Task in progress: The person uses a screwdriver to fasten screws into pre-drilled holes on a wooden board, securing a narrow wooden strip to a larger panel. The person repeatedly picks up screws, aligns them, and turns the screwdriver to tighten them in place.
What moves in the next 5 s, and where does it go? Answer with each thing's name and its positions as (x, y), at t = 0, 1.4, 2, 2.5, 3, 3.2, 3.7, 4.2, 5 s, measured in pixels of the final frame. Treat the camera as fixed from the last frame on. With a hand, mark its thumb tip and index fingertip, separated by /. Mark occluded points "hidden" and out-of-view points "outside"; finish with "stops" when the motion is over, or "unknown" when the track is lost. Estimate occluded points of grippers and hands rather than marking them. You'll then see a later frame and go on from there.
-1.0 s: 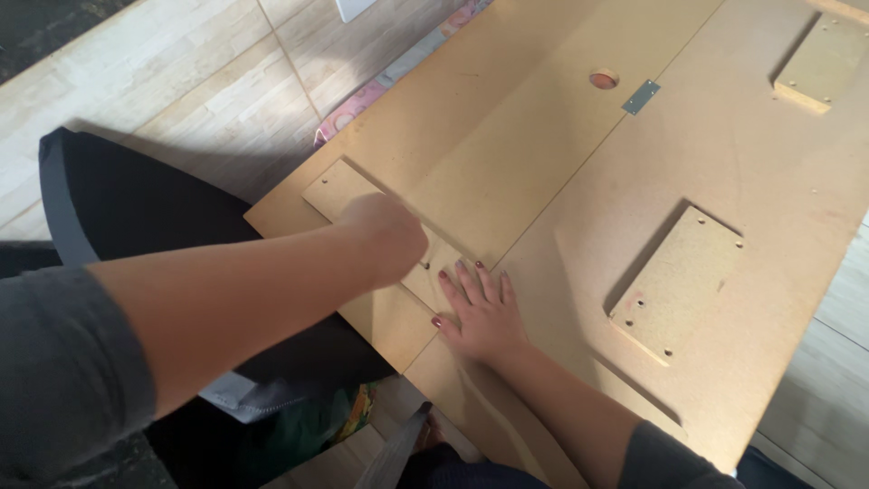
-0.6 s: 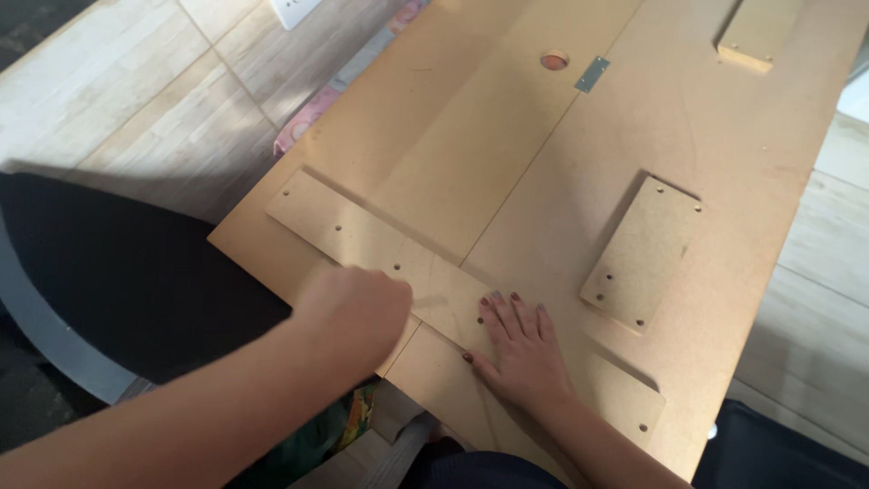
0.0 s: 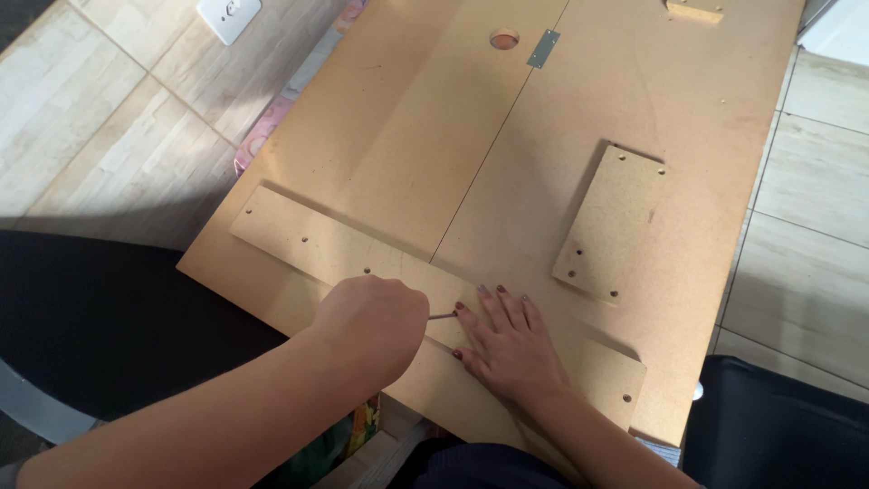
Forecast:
screwdriver with red and black handle: (429, 318) (467, 309) (532, 355) (533, 359) (526, 350) (537, 357) (581, 377) (632, 400) hidden
left hand: (389, 338)/(391, 337) (426, 321)/(424, 318) (489, 371)/(487, 369) (494, 372)/(492, 367) (498, 344)/(488, 337) (497, 354)/(491, 346) (503, 380)/(501, 374) (592, 421)/(581, 407) (624, 434)/(627, 415)
right hand: (459, 351)/(462, 303) (480, 368)/(487, 317) (556, 411)/(594, 362) (527, 393)/(537, 347) (528, 394)/(535, 348) (528, 393)/(536, 347) (540, 398)/(557, 346) (572, 411)/(633, 363) (574, 411)/(607, 359)

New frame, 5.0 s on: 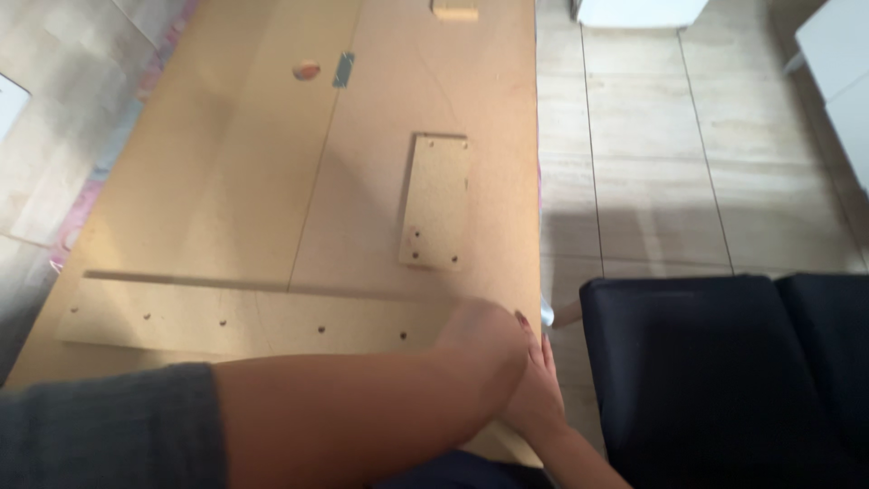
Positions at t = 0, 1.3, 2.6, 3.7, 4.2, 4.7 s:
screwdriver with red and black handle: hidden (394, 278) (478, 259) (512, 157) (507, 154) (490, 108)
large wooden panel with attached strips: (329, 183) (328, 172) (300, 170) (370, 116) (365, 87) (380, 38)
left hand: (492, 377)/(494, 361) (399, 319)/(389, 285) (561, 349)/(475, 288) (527, 215)/(498, 181) (525, 205)/(500, 178) (527, 180)/(498, 145)
right hand: (475, 379)/(486, 322) (540, 235)/(541, 235) (530, 305)/(517, 331) (577, 172)/(550, 183) (511, 60)/(499, 58) (525, 8)/outside

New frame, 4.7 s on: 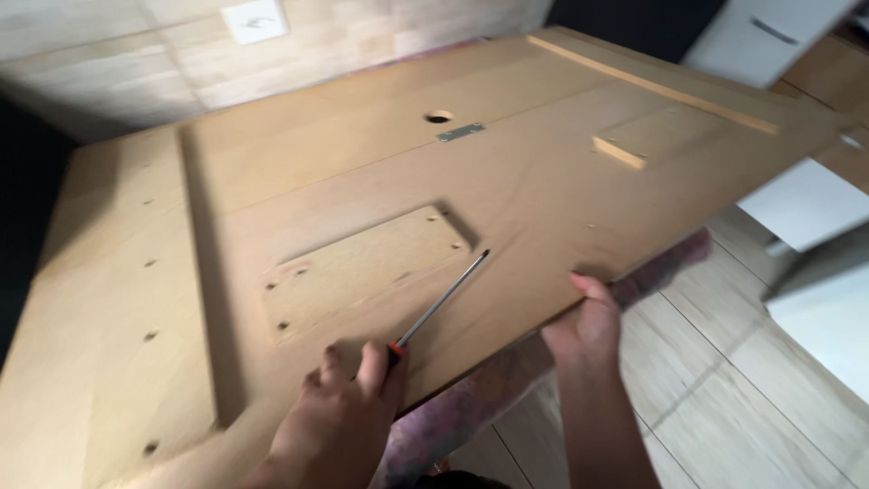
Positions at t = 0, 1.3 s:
screwdriver with red and black handle: (424, 319) outside
large wooden panel with attached strips: (401, 190) outside
left hand: (372, 409)/(392, 352) outside
right hand: (575, 280)/(575, 246) outside

